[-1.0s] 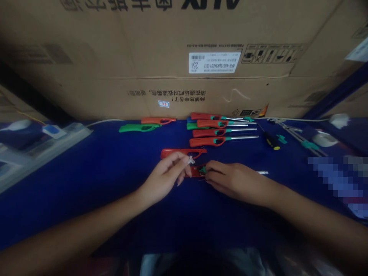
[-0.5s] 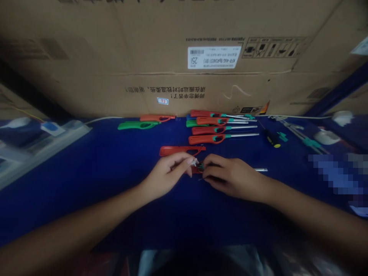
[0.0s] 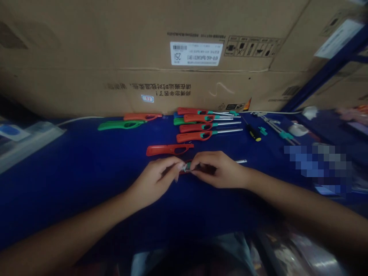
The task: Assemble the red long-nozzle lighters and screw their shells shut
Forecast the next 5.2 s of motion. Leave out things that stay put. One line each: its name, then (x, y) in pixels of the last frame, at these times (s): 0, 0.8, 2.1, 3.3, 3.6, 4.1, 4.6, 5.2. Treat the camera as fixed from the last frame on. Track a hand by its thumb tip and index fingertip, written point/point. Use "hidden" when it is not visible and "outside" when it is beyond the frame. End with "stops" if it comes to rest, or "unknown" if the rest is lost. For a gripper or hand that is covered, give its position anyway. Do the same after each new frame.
left hand: (182, 165)/(181, 175) (181, 165)/(182, 173) (183, 168)/(186, 172) (184, 170)/(187, 172) (184, 170)/(187, 173) (186, 172)/(187, 175) (185, 173)/(187, 174) (187, 170)/(189, 171)
right hand: (195, 173)/(191, 174) (193, 172)/(191, 174) (191, 172)/(192, 172) (191, 171)/(190, 173) (191, 172)/(191, 173) (191, 172)/(191, 174) (191, 173)/(193, 175) (189, 169)/(194, 173)

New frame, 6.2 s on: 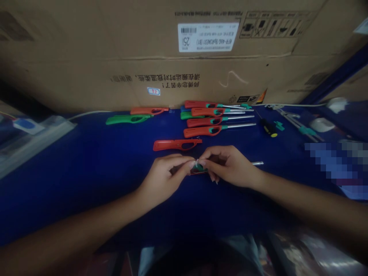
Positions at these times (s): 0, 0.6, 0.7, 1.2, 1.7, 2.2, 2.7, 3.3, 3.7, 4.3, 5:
clear gas tank with white valve: (193, 164) (194, 161) (194, 161) (194, 162) (194, 163) (195, 161) (194, 164) (184, 168) stops
left hand: (194, 164)/(197, 165) (195, 163)/(197, 160) (195, 164)/(196, 164) (193, 165)/(196, 168) (193, 165)/(195, 171) (193, 163)/(193, 171) (193, 164)/(191, 176) (184, 169)/(184, 172) (183, 169)/(185, 169) (179, 174)/(184, 171) (179, 173)/(181, 173)
right hand: (196, 166)/(200, 167) (199, 159)/(201, 161) (200, 157)/(202, 160) (199, 157)/(203, 161) (199, 161)/(203, 163) (200, 156)/(204, 160) (200, 160)/(203, 163) (206, 166)/(198, 162) (203, 173)/(189, 165) (204, 176)/(188, 169) (202, 183)/(189, 169)

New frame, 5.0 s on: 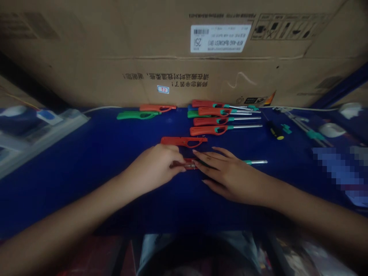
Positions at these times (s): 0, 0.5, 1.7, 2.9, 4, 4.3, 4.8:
left hand: (185, 168)/(186, 169) (184, 167)/(185, 168) (195, 169)/(205, 167) (194, 169)/(206, 168) (200, 171)/(207, 169) (181, 150)/(189, 144) (170, 144)/(178, 139)
right hand: (206, 179)/(194, 165) (205, 182)/(193, 164) (215, 163)/(211, 166) (215, 163)/(211, 167) (219, 150)/(201, 143) (222, 146)/(205, 137) (222, 165)/(221, 165)

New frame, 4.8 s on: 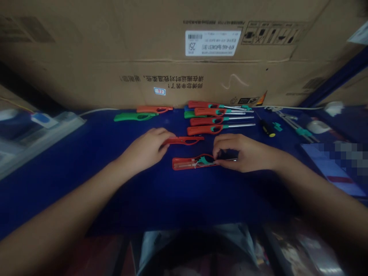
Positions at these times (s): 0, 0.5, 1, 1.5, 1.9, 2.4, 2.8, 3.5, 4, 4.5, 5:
red lighter shell half: (179, 140) (185, 132) (195, 151) (198, 160) (198, 160) (197, 161) (196, 159) (195, 153) (194, 156) (194, 152) (195, 152)
open red long-nozzle lighter body: (205, 161) (205, 161) (205, 161) (206, 161) (206, 162) (205, 161) (204, 160) (203, 153) (202, 156) stops
left hand: (168, 144)/(176, 139) (177, 140)/(177, 141) (187, 155)/(190, 147) (188, 168)/(192, 161) (188, 168)/(191, 161) (186, 168)/(190, 162) (185, 165)/(188, 160) (188, 159)/(190, 155) (187, 162)/(189, 154) (189, 163)/(188, 156) (192, 161)/(192, 151)
right hand: (218, 162)/(217, 162) (216, 152)/(212, 148) (209, 158)/(205, 144) (211, 165)/(209, 156) (208, 166)/(202, 155) (206, 167)/(202, 158) (206, 165)/(199, 156) (207, 156)/(204, 149) (207, 160)/(211, 159) (207, 152)/(209, 151) (209, 155)/(204, 151)

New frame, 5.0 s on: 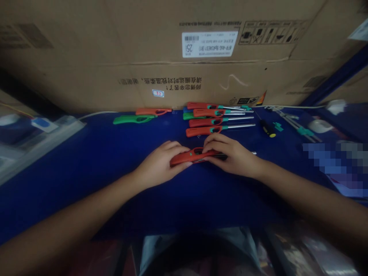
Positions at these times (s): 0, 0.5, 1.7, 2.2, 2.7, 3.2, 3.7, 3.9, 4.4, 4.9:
red lighter shell half: (193, 155) (177, 142) (174, 145) stops
open red long-nozzle lighter body: (201, 159) (200, 158) (199, 162) (202, 161) (200, 162) (199, 163) (198, 166) stops
left hand: (191, 163)/(191, 153) (175, 146)/(174, 139) (193, 167)/(202, 161) (193, 167)/(195, 165) (193, 168)/(196, 166) (194, 168)/(194, 169) (193, 170)/(195, 172) stops
right hand: (208, 157)/(202, 154) (217, 153)/(214, 154) (216, 166)/(213, 170) (212, 167)/(213, 170) (207, 165)/(205, 166) (204, 168)/(206, 168) (207, 170)/(205, 171) (206, 169)/(204, 173) (206, 171)/(203, 174) (207, 172)/(204, 177)

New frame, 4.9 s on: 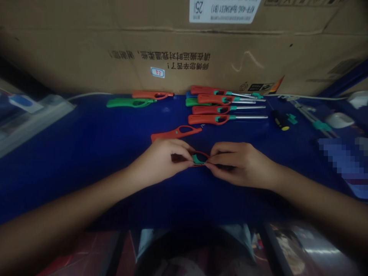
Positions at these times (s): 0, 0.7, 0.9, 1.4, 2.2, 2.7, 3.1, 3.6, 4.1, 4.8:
right hand: (211, 166)/(207, 170) (209, 175)/(202, 176) (209, 177)/(203, 177) (210, 175)/(206, 181) (210, 173)/(196, 171) (211, 177)/(199, 175) (211, 172)/(206, 178) (210, 174)/(205, 179) (211, 172)/(209, 179) (211, 176)/(207, 179)

